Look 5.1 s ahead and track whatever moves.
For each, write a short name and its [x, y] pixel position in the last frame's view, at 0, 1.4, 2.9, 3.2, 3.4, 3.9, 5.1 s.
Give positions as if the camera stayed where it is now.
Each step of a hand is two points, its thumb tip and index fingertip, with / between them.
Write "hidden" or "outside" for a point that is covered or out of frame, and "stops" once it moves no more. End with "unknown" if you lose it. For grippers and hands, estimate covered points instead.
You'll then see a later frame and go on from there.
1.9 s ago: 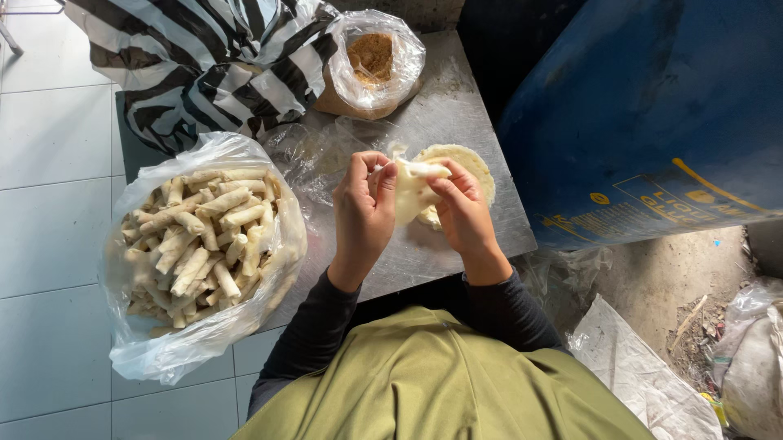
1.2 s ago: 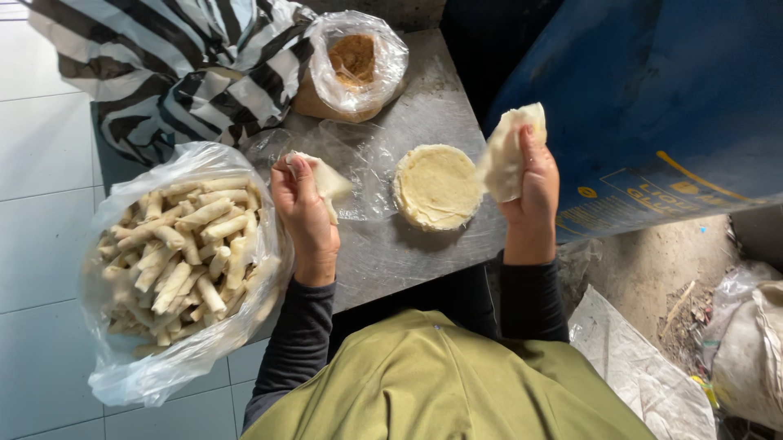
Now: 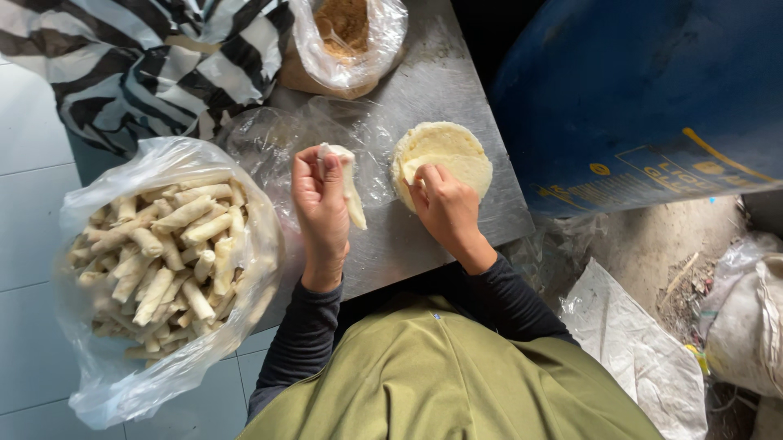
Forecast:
black and white striped plastic bag: [153, 67] [153, 67] [153, 67] [153, 67] [153, 67] [173, 44] [172, 49]
empty clear plastic bag: [300, 147] [300, 147] outside outside outside stops
thin round pastry wrapper: [347, 183] [453, 177] [382, 208] stops
left hand: [331, 158]/[333, 157] [424, 138]/[417, 134] [384, 209]/[380, 194] [411, 174]/[409, 157] [410, 178]/[408, 162] [412, 184]/[405, 165] [417, 185]/[414, 176]
right hand: [413, 181]/[419, 179] [467, 149]/[461, 136] outside outside [222, 61]/[217, 65] [207, 70]/[200, 44] [209, 71]/[204, 38]

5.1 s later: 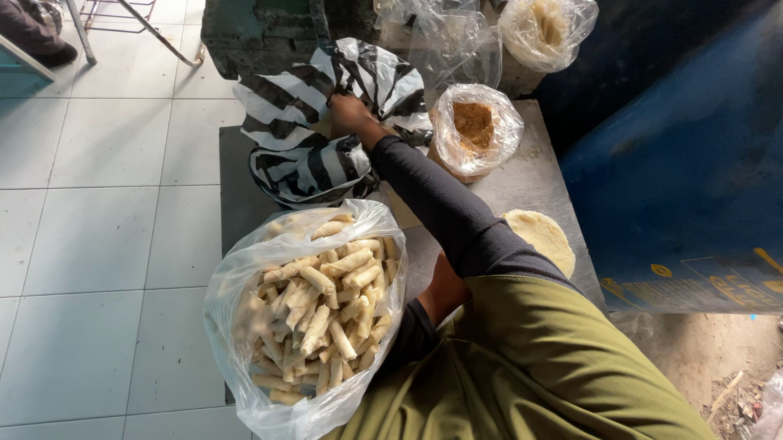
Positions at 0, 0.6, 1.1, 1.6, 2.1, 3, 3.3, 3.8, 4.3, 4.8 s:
black and white striped plastic bag: [330, 125] [334, 123] [386, 133] [450, 153] [355, 131] [429, 142] [343, 156] [327, 151] [328, 156] [338, 138]
bunch of round pastry wrappers: hidden hidden hidden hidden [415, 123] [419, 171] [376, 147] [356, 148] [363, 146] [541, 98]
left hand: [493, 260]/[490, 252] [484, 257]/[483, 248] [473, 389]/[489, 379] [370, 97]/[383, 54] [214, 101]/[225, 97] [400, 181]/[399, 132] [366, 135]/[356, 127] [329, 138]/[324, 137] [321, 143]/[313, 135] [287, 135]/[277, 110]
right hand: [325, 137]/[327, 112] [317, 139]/[319, 120] [351, 151]/[344, 73] [382, 149]/[353, 86] [409, 131]/[411, 101] [432, 142]/[460, 127] [382, 148]/[392, 116] [365, 153]/[360, 146] [373, 145]/[366, 143] [558, 80]/[556, 57]

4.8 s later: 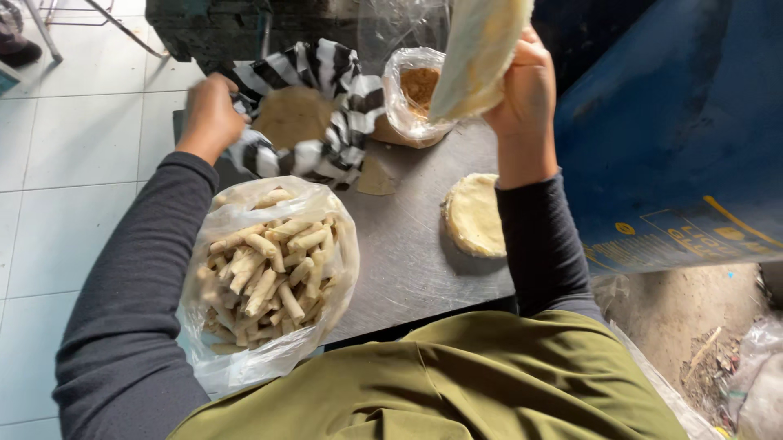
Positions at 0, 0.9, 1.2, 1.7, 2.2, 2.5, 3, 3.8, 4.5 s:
bunch of round pastry wrappers: [480, 55] [451, 232] [450, 211] [449, 224] [442, 222] [445, 220] [450, 221] [442, 221] [447, 231]
left hand: [246, 115]/[233, 90] [411, 246]/[448, 215] [394, 251]/[443, 216] [411, 255]/[445, 219] [457, 261]/[445, 225] [464, 263]/[454, 230] [445, 268]/[439, 224] [429, 244]/[445, 234] [442, 253]/[440, 231]
right hand: [499, 37]/[494, 13] [454, 229]/[448, 224] [447, 256]/[455, 238] [464, 249]/[459, 242] [466, 270]/[464, 246] [462, 245]/[454, 240] [456, 260]/[453, 256] [459, 240]/[458, 237] [466, 215]/[459, 211]

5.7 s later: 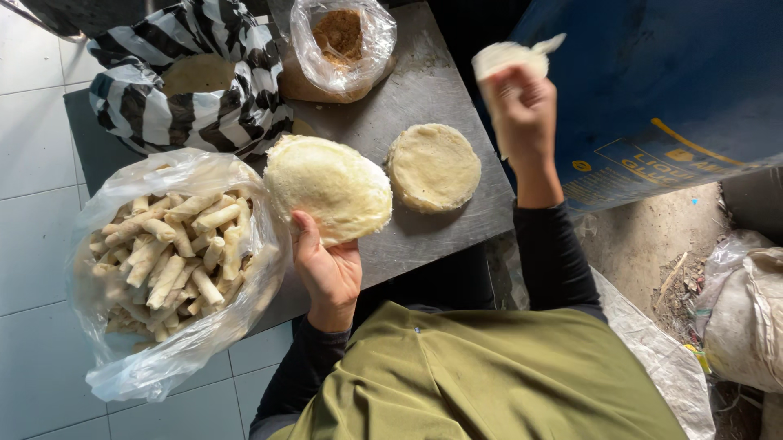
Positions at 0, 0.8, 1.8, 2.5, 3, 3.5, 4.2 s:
bunch of round pastry wrappers: [328, 188] [338, 189] [359, 188] [365, 181] [389, 195] [411, 222] [351, 233]
thin round pastry wrapper: [511, 64] [430, 167] [434, 162] [436, 151] [436, 151] hidden hidden
thin round pastry wrapper: hidden hidden hidden hidden [402, 185] [437, 173] [432, 150]
left hand: [297, 215]/[298, 187] [307, 213]/[310, 187] [327, 210]/[338, 185] [355, 215]/[357, 168] [389, 219]/[378, 181] [382, 245]/[388, 205] [341, 261]/[340, 228]
right hand: [494, 78]/[487, 85] [460, 155]/[453, 152] [415, 196]/[414, 150] [400, 204]/[393, 205] [404, 162]/[399, 166] [431, 141]/[426, 148] [417, 162]/[429, 156]

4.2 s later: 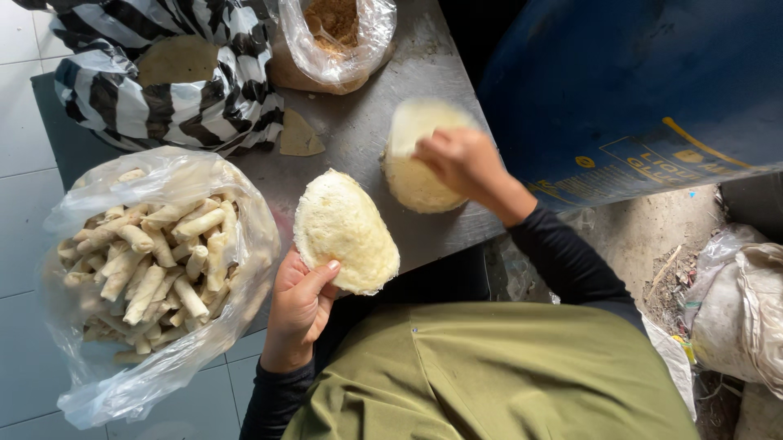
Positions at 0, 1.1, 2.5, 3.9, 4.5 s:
bunch of round pastry wrappers: [345, 232] [363, 185] [356, 196] [368, 205] [328, 206]
thin round pastry wrapper: [431, 144] [430, 161] [430, 161] hidden hidden
left hand: [334, 262]/[334, 226] [320, 202]/[374, 178] [358, 216]/[369, 212] [315, 213]/[335, 196] [281, 224]/[304, 199]
right hand: [415, 157]/[427, 151] [375, 226]/[379, 209] [381, 188]/[373, 190] [453, 92]/[438, 107] [404, 174]/[414, 171]

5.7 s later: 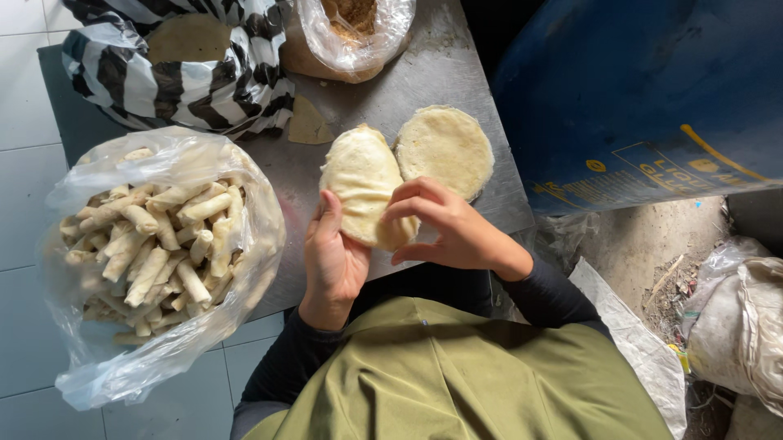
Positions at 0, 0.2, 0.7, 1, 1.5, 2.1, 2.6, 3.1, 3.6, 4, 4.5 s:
bunch of round pastry wrappers: [367, 186] [372, 191] [400, 231] [419, 239] [364, 213] [353, 208] [360, 197] [367, 183] [377, 192] [375, 200] [384, 189]
thin round pastry wrapper: hidden hidden [420, 192] [434, 206] [503, 87] [443, 151] stops
left hand: [318, 192]/[348, 173] [326, 197]/[359, 174] [385, 223]/[394, 195] [415, 213]/[410, 180] [337, 208]/[347, 191] [326, 210]/[334, 192] [325, 204]/[341, 189] [346, 210]/[374, 197] [376, 220]/[382, 196] [391, 223]/[368, 185] [376, 203]/[383, 187]
right hand: [400, 257]/[393, 215] [394, 229]/[391, 220] [420, 160]/[415, 172] [412, 172]/[415, 177] [506, 41]/[508, 48] [415, 184]/[426, 174] [410, 197]/[412, 184] [368, 225]/[374, 209] [375, 222]/[385, 193] [383, 220]/[383, 209] [391, 196]/[399, 174]

